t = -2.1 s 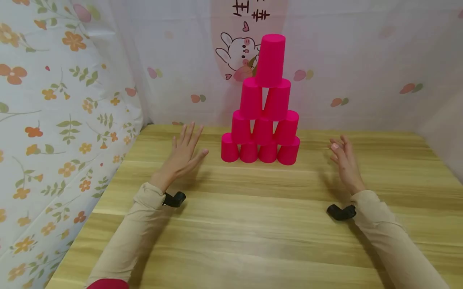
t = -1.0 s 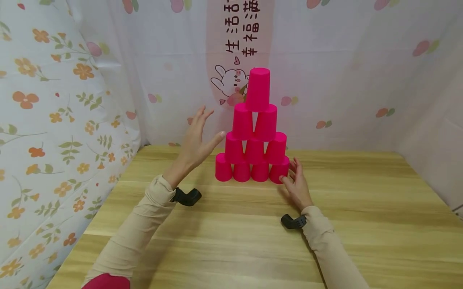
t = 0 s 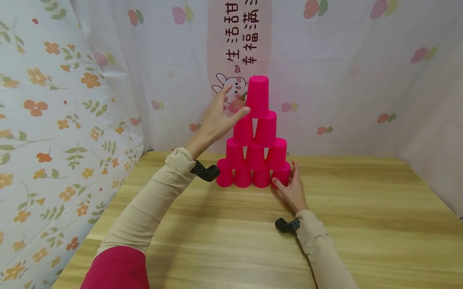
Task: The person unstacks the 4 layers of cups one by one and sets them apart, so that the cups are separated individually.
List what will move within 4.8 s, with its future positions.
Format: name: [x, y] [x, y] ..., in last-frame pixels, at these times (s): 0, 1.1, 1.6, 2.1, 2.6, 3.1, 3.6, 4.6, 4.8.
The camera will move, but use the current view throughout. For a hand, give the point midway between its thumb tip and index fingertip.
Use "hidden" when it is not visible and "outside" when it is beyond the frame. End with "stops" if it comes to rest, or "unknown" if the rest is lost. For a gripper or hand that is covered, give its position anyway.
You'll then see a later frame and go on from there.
pink plastic cup: [258, 96] [258, 96] [258, 98] [258, 96] [238, 85] [208, 95] [174, 123] [179, 158] [181, 163]
left hand: [242, 96] [254, 95] [259, 102] [255, 99] [239, 92] [210, 102] [177, 128] [181, 163] [184, 167]

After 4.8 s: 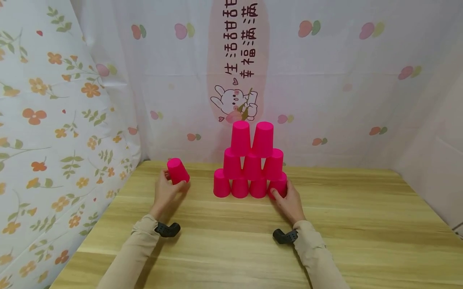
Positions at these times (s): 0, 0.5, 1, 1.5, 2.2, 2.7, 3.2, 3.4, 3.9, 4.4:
pink plastic cup: [240, 138] [240, 138] [240, 138] [240, 138] [240, 138] [240, 138] [240, 138] [241, 135] [238, 133] [226, 125]
left hand: [180, 177] [182, 181] [183, 181] [181, 180] [174, 174] [199, 137] [239, 135] [242, 141] [240, 140] [227, 135]

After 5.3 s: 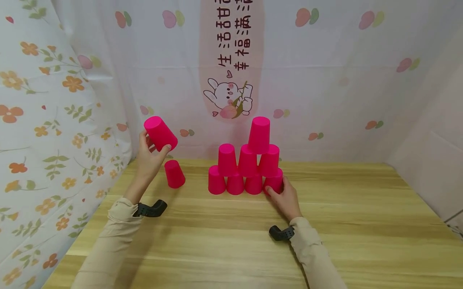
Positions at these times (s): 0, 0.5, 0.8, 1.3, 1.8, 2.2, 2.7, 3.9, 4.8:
pink plastic cup: [161, 134] [147, 151] [146, 156] [148, 163] [153, 169] [154, 171] [157, 173] [160, 176] [160, 176]
left hand: [162, 137] [147, 152] [146, 159] [148, 166] [153, 172] [153, 175] [156, 176] [143, 163] [223, 133]

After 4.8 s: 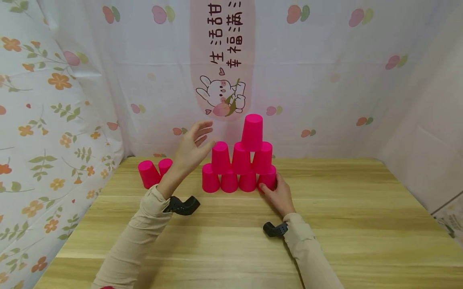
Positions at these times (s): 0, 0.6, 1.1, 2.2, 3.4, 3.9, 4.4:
pink plastic cup: [252, 132] [252, 132] [253, 133] [244, 123] [190, 126] [164, 136] [141, 146]
left hand: [216, 131] [247, 125] [252, 127] [243, 120] [187, 124] [162, 134] [137, 144]

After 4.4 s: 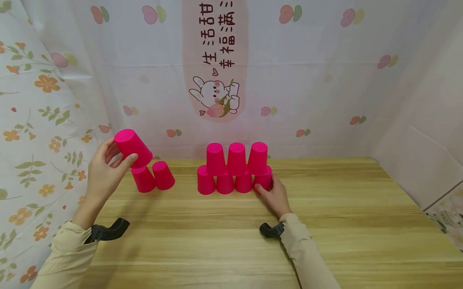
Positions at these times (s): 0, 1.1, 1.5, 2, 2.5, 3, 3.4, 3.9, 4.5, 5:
pink plastic cup: [133, 149] [110, 167] [113, 174] [120, 180] [124, 178] [128, 177] stops
left hand: [129, 147] [105, 166] [107, 172] [114, 178] [121, 178] [126, 178] [115, 168] [158, 153] [209, 156] [217, 154]

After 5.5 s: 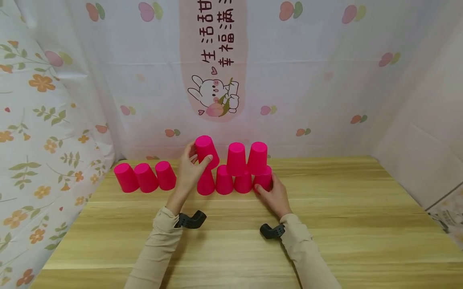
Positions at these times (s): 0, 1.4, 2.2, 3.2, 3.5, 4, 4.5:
pink plastic cup: [207, 153] [193, 151] [164, 168] [130, 187] [124, 190] [126, 191] [128, 191]
left hand: [207, 149] [192, 148] [163, 165] [127, 184] [121, 186] [122, 188] [125, 188]

